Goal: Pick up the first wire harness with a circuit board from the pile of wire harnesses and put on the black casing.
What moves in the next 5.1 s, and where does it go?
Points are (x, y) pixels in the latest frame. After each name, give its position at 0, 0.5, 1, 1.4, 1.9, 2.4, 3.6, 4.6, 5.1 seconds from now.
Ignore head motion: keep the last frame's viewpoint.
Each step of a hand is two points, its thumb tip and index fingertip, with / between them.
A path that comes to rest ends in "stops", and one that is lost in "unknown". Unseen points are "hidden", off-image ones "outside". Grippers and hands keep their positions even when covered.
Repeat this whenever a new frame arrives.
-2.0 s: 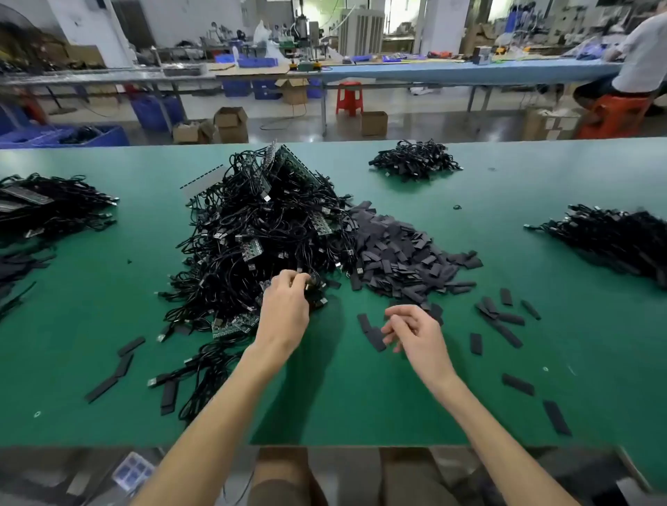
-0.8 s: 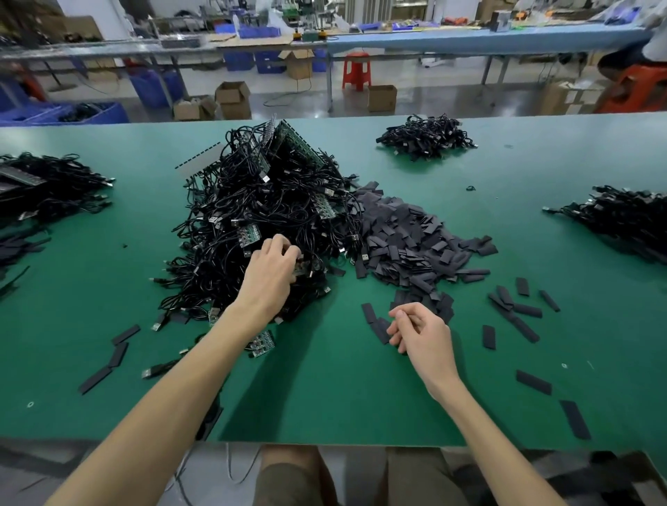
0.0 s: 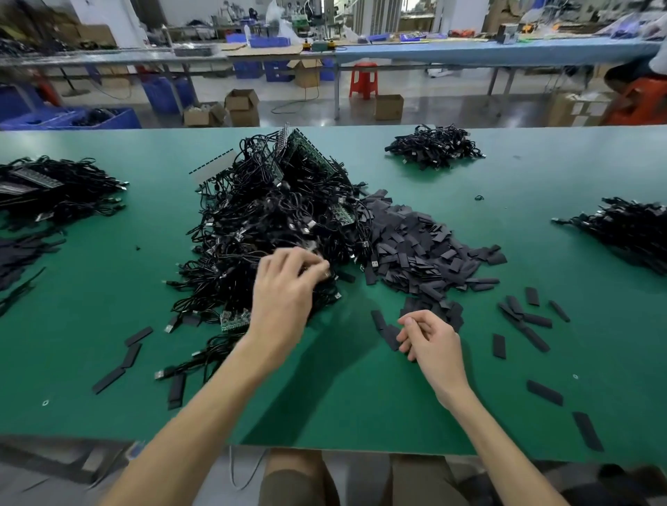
green circuit board strip with black cables: (316, 267) (359, 310) (390, 327) (390, 322) (388, 326) (389, 328) (396, 344) (347, 326) (347, 326)
black USB wire harness with small circuit board: hidden hidden hidden hidden hidden hidden (399, 380) (382, 391) (381, 388)
long green circuit board strip with black cables: (274, 217) (292, 212) stops
left hand: (314, 277)/(318, 260) (387, 346)/(387, 342) (384, 319)/(387, 307) (371, 291)/(371, 297) (371, 300)/(368, 298) (372, 298)/(369, 298) (396, 304)/(398, 308) (401, 316)/(408, 324) (381, 305)/(392, 313)
right hand: (409, 323)/(399, 326) (402, 314)/(384, 331) (397, 323)/(393, 315) (405, 320)/(402, 315) (390, 331)/(401, 339) (391, 331)/(405, 344) (402, 337)/(393, 318) (404, 328)/(404, 308) (395, 334)/(397, 301)

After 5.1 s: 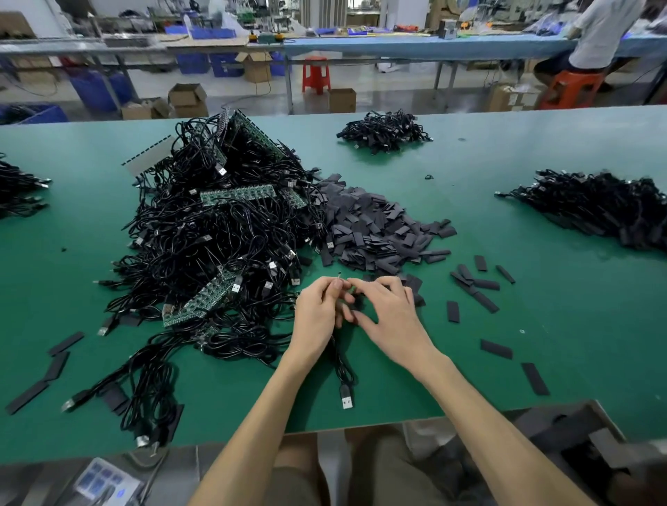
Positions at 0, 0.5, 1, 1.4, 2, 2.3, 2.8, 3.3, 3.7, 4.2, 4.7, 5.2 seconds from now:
flat black casing sleeve: hidden (389, 286) (385, 285) (386, 290) (388, 293) (386, 294) (384, 296) (382, 300) (384, 295) (379, 299) (377, 298) (372, 301)
left hand: (335, 282)/(347, 288) (354, 289)/(357, 291) (355, 293)/(363, 288) (354, 293)/(363, 287) (355, 296)/(368, 292) (349, 300)/(371, 294) (339, 307)/(364, 297) (345, 307)/(367, 299) (366, 301)/(365, 298) (361, 302)/(362, 300) stops
right hand: (353, 309)/(352, 276) (372, 288)/(373, 268) (384, 290)/(380, 284) (376, 295)/(374, 286) (379, 294)/(377, 290) (375, 297)/(373, 292) (372, 302)/(370, 295) (370, 306)/(367, 298) (372, 299)/(374, 291) (368, 306)/(369, 298) (367, 307)/(366, 297) (372, 303)/(372, 296)

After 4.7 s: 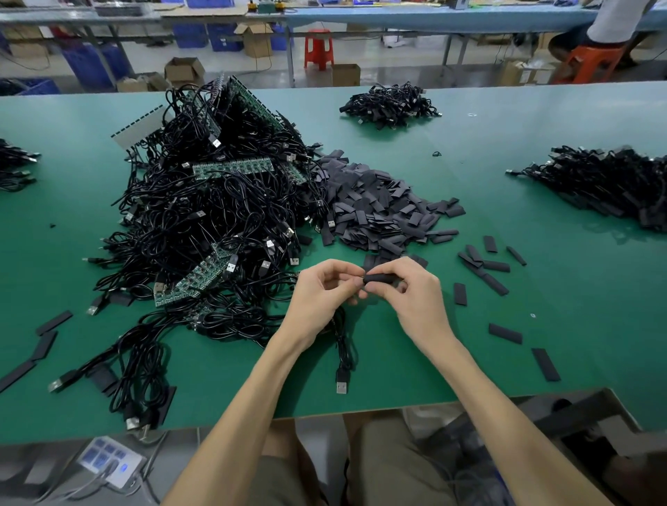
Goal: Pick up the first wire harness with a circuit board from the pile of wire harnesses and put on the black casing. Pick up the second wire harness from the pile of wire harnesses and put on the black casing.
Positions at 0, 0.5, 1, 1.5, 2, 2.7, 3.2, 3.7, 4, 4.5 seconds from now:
green circuit board strip with black cables: (301, 285) (301, 285) (301, 285) (301, 285) (301, 285) (301, 285) (301, 285) (301, 285) (301, 285) (314, 321)
black USB wire harness with small circuit board: (343, 345) (341, 346) (334, 344) (331, 342) (330, 340) (329, 346) (393, 326) (443, 253) (473, 277) (473, 277)
flat black casing sleeve: (379, 279) (374, 281) (369, 281) (372, 279) (377, 279) (382, 276) (403, 257) (428, 244) (444, 236) (444, 236)
left hand: (360, 282)/(360, 276) (357, 283)/(360, 277) (355, 280)/(358, 277) (356, 279)/(359, 275) (358, 280)/(358, 279) (363, 283)/(362, 284) (383, 293)/(381, 305) (431, 222)/(430, 238) (426, 241)/(423, 238) (319, 288)/(306, 272)
right hand: (369, 287)/(368, 277) (374, 284)/(374, 277) (369, 284)/(373, 278) (373, 282)/(376, 274) (371, 283)/(373, 273) (379, 274)/(378, 269) (416, 253)/(405, 254) (401, 258)/(393, 260) (386, 272)/(385, 270) (388, 270)/(383, 266)

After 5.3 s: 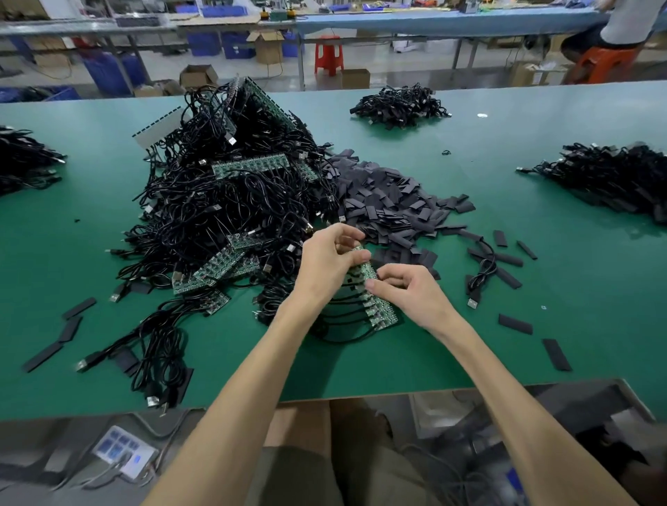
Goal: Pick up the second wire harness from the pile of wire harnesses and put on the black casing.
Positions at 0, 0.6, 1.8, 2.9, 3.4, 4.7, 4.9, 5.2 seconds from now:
green circuit board strip with black cables: (369, 291) (374, 290) (368, 308) (336, 330) stops
black USB wire harness with small circuit board: hidden hidden (463, 267) (437, 242) (435, 243) (435, 241) (431, 241) (427, 241)
left hand: (367, 256)/(361, 239) (348, 257)/(351, 256) (390, 281)/(380, 280) (383, 259)/(384, 268) (384, 270)/(393, 256) (384, 271)/(394, 262) stops
right hand: (363, 282)/(374, 290) (367, 281)/(377, 290) (414, 250)/(395, 252) (402, 255)/(396, 260) (403, 253)/(397, 261) (399, 261)/(399, 257) (397, 261)/(392, 257) (402, 258)/(404, 258)

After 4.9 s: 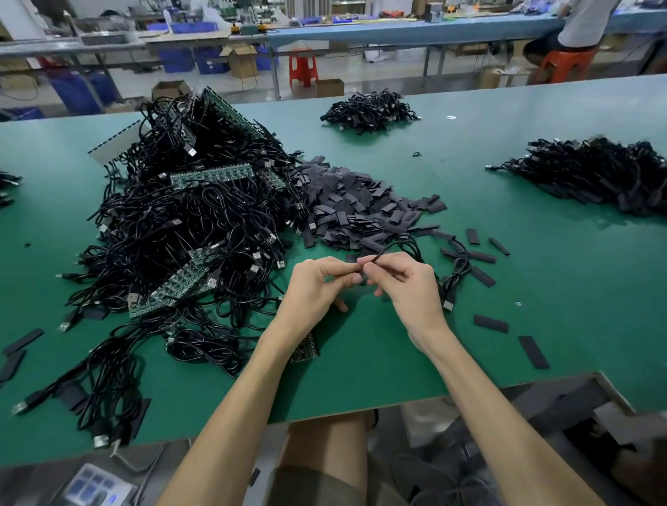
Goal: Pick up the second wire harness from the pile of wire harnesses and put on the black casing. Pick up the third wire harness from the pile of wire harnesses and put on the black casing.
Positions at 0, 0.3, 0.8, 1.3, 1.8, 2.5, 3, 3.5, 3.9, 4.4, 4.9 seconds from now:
black USB wire harness with small circuit board: (402, 243) (398, 243) (396, 245) (395, 246) (392, 247) (393, 240) (387, 246) (372, 243) (370, 245) (426, 210) (469, 242)
flat black casing sleeve: (354, 273) (358, 273) (357, 274) (358, 274) (360, 276) (368, 289) (382, 311) (397, 318) (393, 322) hidden hidden
left hand: (356, 276)/(363, 264) (357, 276)/(361, 266) (354, 276)/(361, 267) (354, 275)/(357, 265) (354, 273)/(362, 271) (369, 291)/(367, 295) (368, 273)/(374, 274) (369, 228)/(381, 250) (366, 247)/(366, 233) (419, 197)/(416, 193) (359, 247)/(378, 239)
right hand: (369, 265)/(363, 262) (374, 262)/(375, 262) (368, 267)/(370, 267) (371, 268)/(371, 264) (370, 264)/(371, 262) (385, 249)/(378, 236) (375, 258)/(366, 253) (365, 273)/(354, 266) (361, 272)/(353, 275) (372, 265)/(359, 276) (367, 265)/(358, 271)

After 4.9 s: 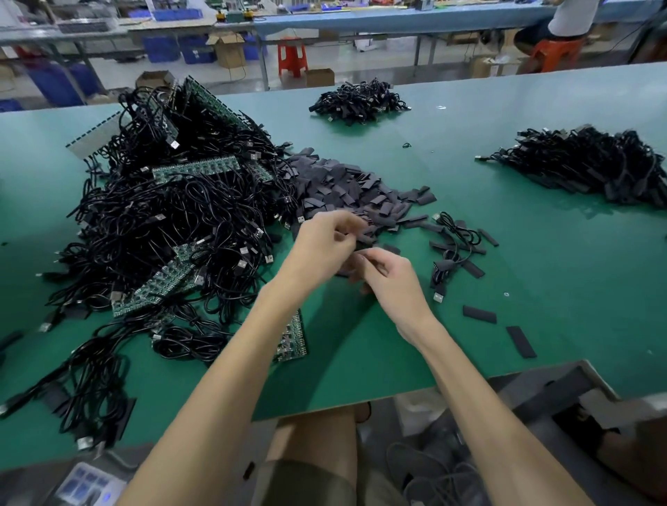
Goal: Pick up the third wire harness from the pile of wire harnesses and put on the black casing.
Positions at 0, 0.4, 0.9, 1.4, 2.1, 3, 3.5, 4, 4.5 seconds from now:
green circuit board strip with black cables: (291, 336) (288, 325) (302, 303) (341, 285) (344, 288) (346, 291) (345, 301) (364, 311) (369, 308)
black USB wire harness with small circuit board: hidden hidden hidden hidden hidden (296, 193) (271, 224) (266, 228) (272, 229)
left hand: (347, 239)/(366, 231) (291, 284)/(287, 270) (296, 274)/(299, 262) (333, 256)/(322, 256) (328, 256)/(318, 258) (320, 177)/(307, 176) (364, 256)/(357, 253) (390, 279)/(384, 272) (384, 277)/(383, 260)
right hand: (356, 257)/(346, 264) (357, 258)/(351, 259) (335, 268)/(331, 267) (332, 275)/(345, 289) (333, 277)/(353, 292) (330, 275)/(357, 292) (328, 274)/(334, 247) (363, 292)/(331, 256) (364, 282)/(335, 253)

